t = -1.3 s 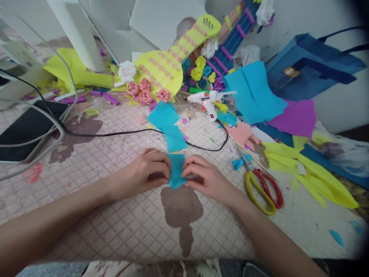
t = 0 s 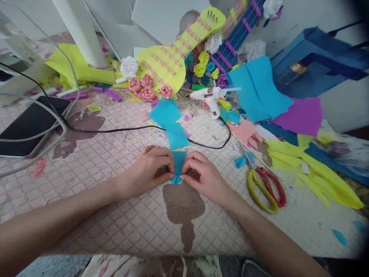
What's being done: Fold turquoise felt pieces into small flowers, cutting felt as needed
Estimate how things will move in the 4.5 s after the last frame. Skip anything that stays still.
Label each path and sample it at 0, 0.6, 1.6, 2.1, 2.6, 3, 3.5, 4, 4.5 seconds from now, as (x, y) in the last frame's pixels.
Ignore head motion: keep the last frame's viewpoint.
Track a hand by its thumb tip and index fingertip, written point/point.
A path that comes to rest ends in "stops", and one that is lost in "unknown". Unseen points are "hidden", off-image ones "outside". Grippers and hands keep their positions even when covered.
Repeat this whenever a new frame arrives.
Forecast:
left hand: (173, 174)/(171, 176) (174, 174)/(172, 176) (176, 162)/(169, 163) (176, 176)/(174, 166) (170, 157)/(169, 154) (173, 160)/(174, 152) (162, 160)/(175, 146) (171, 178)/(168, 183) (170, 178)/(170, 184)
right hand: (183, 175)/(185, 177) (189, 172)/(189, 174) (188, 169)/(188, 167) (188, 163)/(191, 165) (189, 170)/(187, 151) (191, 164)/(188, 150) (197, 169)/(186, 161) (196, 176)/(182, 175) (191, 179)/(187, 184)

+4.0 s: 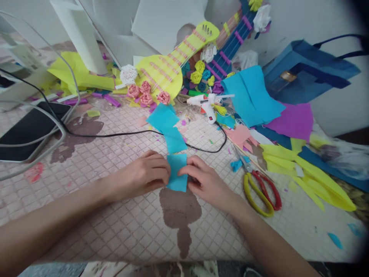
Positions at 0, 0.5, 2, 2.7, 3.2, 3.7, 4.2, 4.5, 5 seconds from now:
left hand: (168, 182)/(164, 188) (167, 182)/(167, 188) (171, 178)/(172, 181) (171, 179)/(172, 183) (173, 178)/(172, 180) stops
right hand: (192, 180)/(179, 179) (188, 182)/(183, 188) (184, 178)/(185, 181) (187, 182)/(185, 184) (186, 180)/(185, 181) (189, 182)/(187, 185) (188, 181)/(185, 182) stops

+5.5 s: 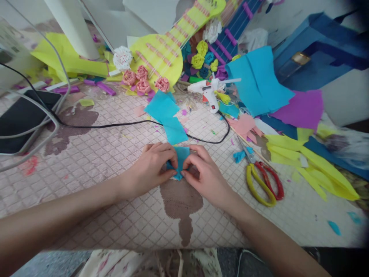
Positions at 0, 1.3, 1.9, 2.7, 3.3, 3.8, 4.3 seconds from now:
left hand: (173, 170)/(174, 170) (172, 171)/(174, 171) (173, 175)/(174, 171) (177, 180)/(174, 170) (171, 163)/(176, 168) (181, 174)/(181, 178) (179, 174)/(179, 171)
right hand: (187, 171)/(186, 172) (185, 176)/(183, 172) (187, 175)/(182, 173) (181, 176)/(182, 171) (180, 177)/(182, 171) (185, 177)/(185, 168) (195, 167)/(192, 165)

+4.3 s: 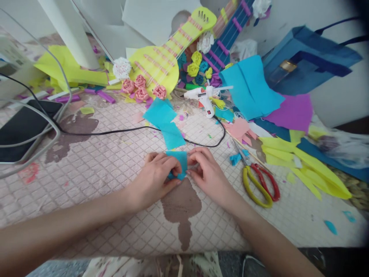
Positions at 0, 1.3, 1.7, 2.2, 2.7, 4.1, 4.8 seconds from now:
small turquoise felt square: (179, 164) (177, 167) (177, 168) (175, 162) (178, 158) (174, 172) (178, 166)
left hand: (177, 177)/(178, 175) (169, 173)/(169, 168) (172, 174)/(173, 158) (166, 150)/(168, 145) (171, 166)/(166, 169) (170, 159)/(168, 164) (168, 155)/(170, 140)
right hand: (193, 171)/(190, 168) (188, 161)/(185, 154) (186, 157)/(186, 157) (183, 154)/(189, 155) (184, 158)/(187, 150) (180, 164)/(185, 165) (191, 163)/(182, 162)

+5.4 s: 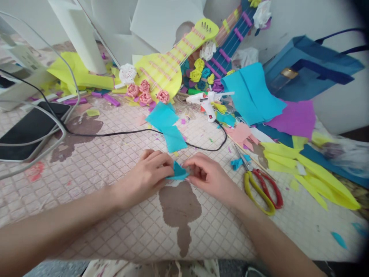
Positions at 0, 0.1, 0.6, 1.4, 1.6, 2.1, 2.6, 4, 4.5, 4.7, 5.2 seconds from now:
small turquoise felt square: (178, 172) (178, 172) (176, 182) stops
left hand: (167, 175)/(173, 180) (170, 180)/(173, 181) (163, 188)/(160, 194) (171, 185)/(171, 191) (170, 185)/(170, 191) (169, 186)/(170, 191) (169, 185)/(170, 188) (168, 184)/(171, 185) (169, 184)/(171, 189) (169, 185)/(171, 188) (170, 194)/(171, 186)
right hand: (188, 178)/(183, 171) (189, 182)/(181, 174) (189, 186)/(183, 191) (182, 188)/(182, 192) (185, 192)/(182, 191) (184, 188)/(184, 192) (184, 186)/(183, 190) (182, 186)/(181, 189) (182, 186)/(179, 189) (182, 189)/(180, 189) (180, 199)/(179, 190)

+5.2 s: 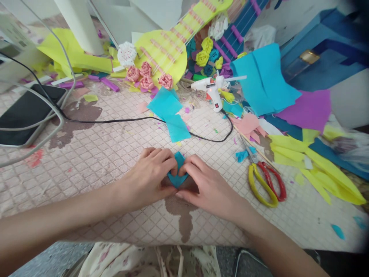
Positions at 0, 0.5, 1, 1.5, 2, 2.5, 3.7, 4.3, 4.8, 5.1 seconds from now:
left hand: (172, 184)/(173, 176) (172, 177)/(173, 177) (173, 175)/(174, 173) (172, 175)/(173, 172) (171, 175)/(172, 177) (170, 175)/(172, 176) (176, 179)/(174, 176) (176, 175)/(175, 172) (177, 176)/(175, 171) (170, 171)/(172, 164)
right hand: (182, 189)/(181, 180) (178, 181)/(181, 178) (178, 182)/(182, 177) (184, 178)/(182, 176) (185, 177)/(184, 179) (184, 176)/(183, 179) (177, 181)/(181, 178) (180, 183)/(182, 175) (191, 175)/(187, 177) (190, 175)/(186, 174)

